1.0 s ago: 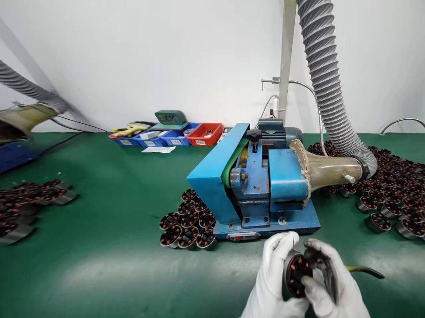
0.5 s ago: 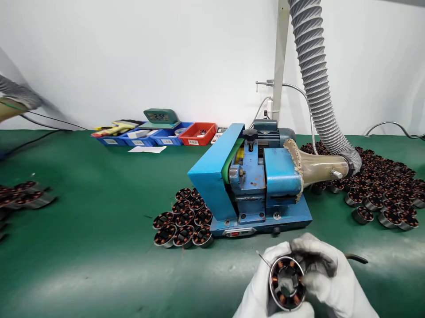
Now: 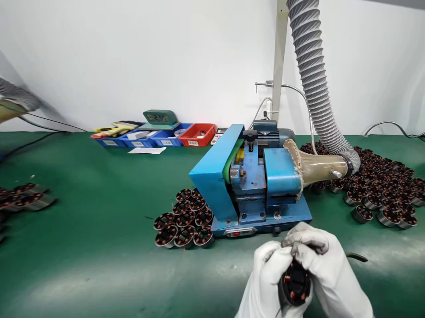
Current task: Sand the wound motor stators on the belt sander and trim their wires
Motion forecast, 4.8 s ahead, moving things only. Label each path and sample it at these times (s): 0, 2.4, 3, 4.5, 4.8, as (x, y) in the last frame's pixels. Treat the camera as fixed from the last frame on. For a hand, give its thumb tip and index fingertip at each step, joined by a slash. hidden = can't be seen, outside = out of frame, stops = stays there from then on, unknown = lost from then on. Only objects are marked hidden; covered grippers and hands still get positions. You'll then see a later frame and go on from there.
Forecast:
copper-wound motor stator: (296, 283) (287, 290) (287, 239) (260, 293) (129, 312)
left hand: (294, 286)/(292, 254) (300, 293)/(283, 254) (294, 244)/(276, 223) (252, 314)/(250, 272) outside/(111, 303)
right hand: (288, 253)/(289, 254) (304, 252)/(299, 241) (277, 250)/(285, 222) unknown

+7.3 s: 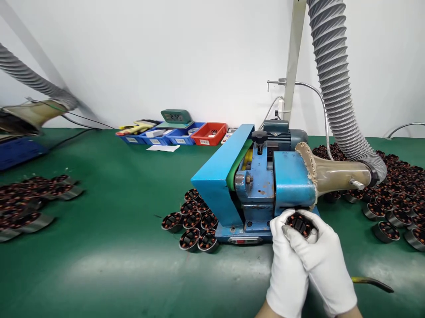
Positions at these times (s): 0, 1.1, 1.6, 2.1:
copper-wound motor stator: (299, 226) (288, 289) outside (293, 279)
left hand: (293, 225)/(292, 216) outside/(299, 258) unknown
right hand: (285, 225)/(291, 214) outside/(297, 266) (307, 295)/(300, 267) (297, 301)/(297, 249)

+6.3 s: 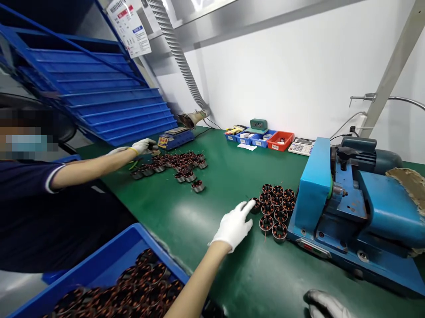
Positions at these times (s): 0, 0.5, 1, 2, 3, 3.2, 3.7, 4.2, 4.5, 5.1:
copper-wound motor stator: (255, 205) (297, 288) (329, 279) outside outside outside outside (410, 245) (417, 245) outside
left hand: (249, 213)/(248, 199) (293, 305)/(292, 271) unknown

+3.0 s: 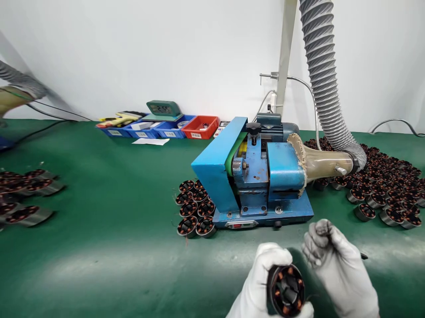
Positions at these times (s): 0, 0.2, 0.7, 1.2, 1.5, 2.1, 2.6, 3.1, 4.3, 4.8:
copper-wound motor stator: (287, 290) (289, 279) (286, 237) (285, 210) (289, 209) (290, 265) (292, 273) (286, 223) (270, 278) (99, 267)
left hand: (311, 307)/(291, 262) (295, 285)/(285, 250) (298, 242)/(278, 219) (293, 206)/(279, 199) (298, 205)/(284, 196) (302, 265)/(292, 236) (293, 277)/(292, 239) (296, 229)/(278, 207) unknown
right hand: (328, 230)/(319, 239) (290, 261)/(288, 247) (275, 249)/(281, 221) (279, 204)/(282, 199) (283, 203)/(285, 199) (295, 240)/(294, 240) (300, 229)/(299, 225) (275, 232)/(285, 209) (267, 278)/(262, 285) unknown

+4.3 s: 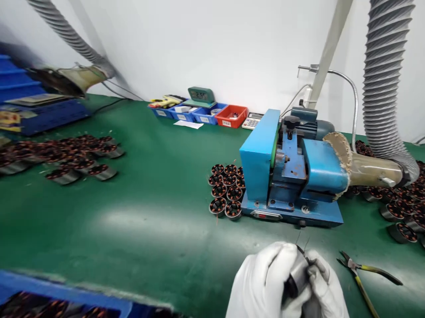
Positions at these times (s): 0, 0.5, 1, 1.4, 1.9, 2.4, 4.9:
copper-wound motor stator: (296, 272) (136, 224) (82, 177) stops
copper-wound motor stator: (218, 207) (218, 207) (231, 246) (259, 280) (308, 280) (319, 220) (321, 254)

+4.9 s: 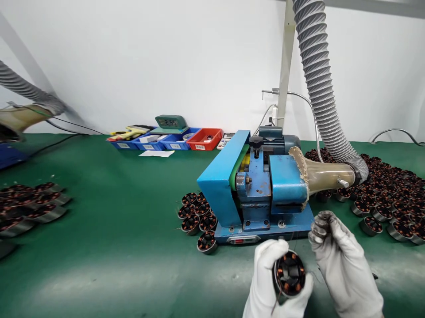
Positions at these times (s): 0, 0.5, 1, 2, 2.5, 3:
copper-wound motor stator: (290, 275) (289, 221) (292, 226) (295, 266) (294, 271) (292, 277)
left hand: (298, 268)/(282, 241) (275, 217)/(280, 214) (288, 223)/(283, 221) (303, 263)/(292, 245) unknown
right hand: (324, 226)/(317, 223) (282, 226)/(287, 212) (286, 233)/(290, 221) (295, 268)/(293, 245) (320, 252)/(311, 251) (314, 249)/(307, 239)

